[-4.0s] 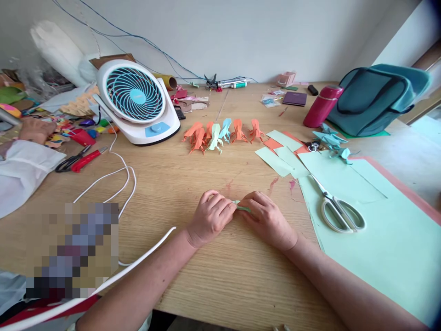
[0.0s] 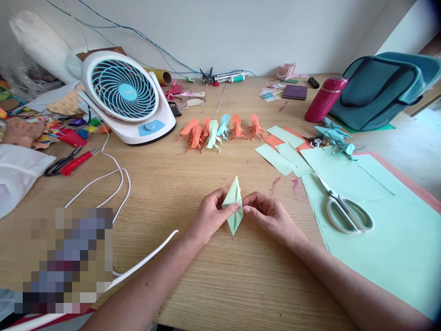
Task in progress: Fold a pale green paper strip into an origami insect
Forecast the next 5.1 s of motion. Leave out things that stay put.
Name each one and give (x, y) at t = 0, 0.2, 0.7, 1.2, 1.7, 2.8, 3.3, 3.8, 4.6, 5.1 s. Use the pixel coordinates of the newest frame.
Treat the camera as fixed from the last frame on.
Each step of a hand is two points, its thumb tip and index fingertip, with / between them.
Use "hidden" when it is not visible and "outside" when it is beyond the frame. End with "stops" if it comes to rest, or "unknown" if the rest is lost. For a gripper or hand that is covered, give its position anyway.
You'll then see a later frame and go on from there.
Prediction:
folded pale green origami paper: (234, 204) (235, 205) (231, 202) (225, 197) (235, 209) (243, 207) (252, 220) (253, 227) (244, 226) (242, 225)
left hand: (245, 205)/(237, 204) (245, 203)/(239, 202) (240, 200)/(230, 202) (232, 193)/(225, 197) (245, 206)/(236, 209) (221, 191)/(224, 183) (243, 218)/(245, 222) (245, 224)/(245, 229) (232, 238)/(244, 231) (228, 244)/(241, 228)
right hand: (243, 206)/(243, 210) (239, 212)/(246, 220) (239, 215)/(246, 224) (240, 219)/(246, 224) (241, 209)/(243, 212) (246, 204)/(251, 217) (244, 215)/(254, 224) (256, 234)/(251, 229) (253, 233)/(250, 237) (254, 235)/(250, 240)

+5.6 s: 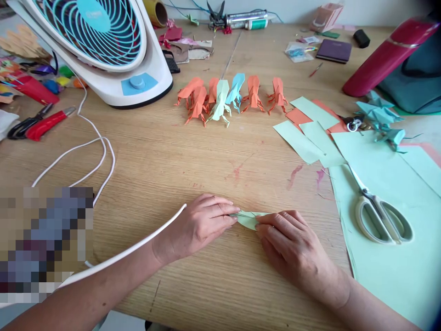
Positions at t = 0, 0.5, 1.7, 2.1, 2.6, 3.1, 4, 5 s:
left hand: (232, 224)/(242, 223) (242, 221)/(237, 227) (232, 220)/(232, 223) (226, 216)/(231, 219) (235, 216)/(233, 222) (233, 216)/(231, 222) (230, 214)/(229, 221) (235, 218)/(229, 220)
right hand: (264, 231)/(258, 239) (265, 230)/(259, 234) (262, 227)/(259, 233) (264, 226)/(259, 233) (263, 225)/(259, 232) (261, 226)/(259, 229) (262, 220)/(263, 229) (261, 218)/(263, 225)

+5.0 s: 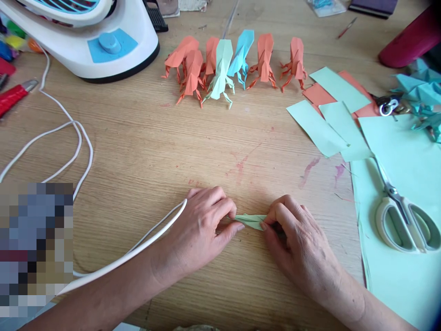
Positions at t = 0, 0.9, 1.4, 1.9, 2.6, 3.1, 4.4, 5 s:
folded pale green origami paper: (254, 222) (256, 221) (255, 221) (261, 221) (263, 222) (262, 222) (268, 225) (269, 222)
left hand: (238, 221)/(231, 223) (244, 219)/(238, 223) (238, 217)/(232, 224) (242, 246)/(261, 226) (251, 278)/(259, 227) (253, 279)/(257, 228) (263, 285)/(262, 226) (262, 287)/(264, 227)
right hand: (267, 222)/(270, 231) (269, 221)/(270, 233) (267, 221)/(270, 233) (270, 221)/(269, 233) (279, 229)/(278, 237) (277, 223)/(279, 236) (282, 225)/(281, 235) (280, 233)/(279, 239)

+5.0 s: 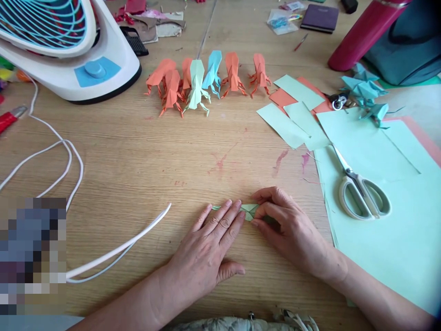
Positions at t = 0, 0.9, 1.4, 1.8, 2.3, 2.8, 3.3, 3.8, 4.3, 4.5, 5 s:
folded pale green origami paper: (249, 211) (252, 213) (250, 211) (250, 212) (252, 213) (251, 214) (257, 215) (259, 220) (256, 234) stops
left hand: (247, 269)/(245, 216) (248, 267)/(248, 216) (247, 267)/(247, 218) (248, 267)/(246, 217) (247, 265)/(247, 217) (250, 272)/(248, 216) (262, 281)/(251, 213) (253, 274)/(253, 216) (242, 277)/(257, 229) (244, 280)/(255, 227) (251, 279)/(255, 225)
right hand: (258, 218)/(257, 224) (268, 223)/(263, 229) (270, 230)/(250, 223) (269, 231)/(255, 226) (275, 225)/(261, 219) (269, 223)/(251, 216) (274, 215)/(259, 211) (278, 208)/(263, 205) (271, 239)/(252, 224) (270, 249)/(252, 226) (270, 245)/(254, 227)

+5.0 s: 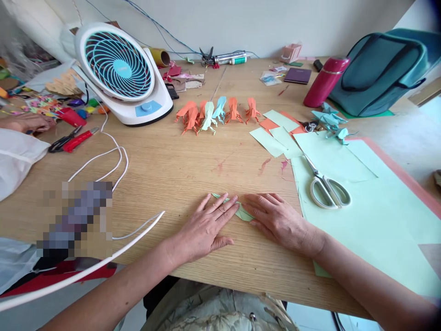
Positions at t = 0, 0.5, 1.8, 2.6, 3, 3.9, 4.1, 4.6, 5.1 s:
folded pale green origami paper: (241, 211) (242, 210) (235, 194) (230, 195) (229, 196) (232, 196) stops
left hand: (237, 246)/(241, 206) (237, 242)/(243, 205) (240, 231)/(236, 197) (219, 222)/(224, 195) (216, 220)/(221, 195) (227, 225)/(232, 193) (227, 224)/(235, 196) (226, 225)/(233, 196) (230, 220)/(234, 192)
right hand: (252, 221)/(241, 209) (257, 215)/(247, 206) (240, 216)/(236, 196) (240, 214)/(235, 199) (241, 214)/(234, 199) (239, 214)/(233, 197) (238, 216)/(232, 196) stops

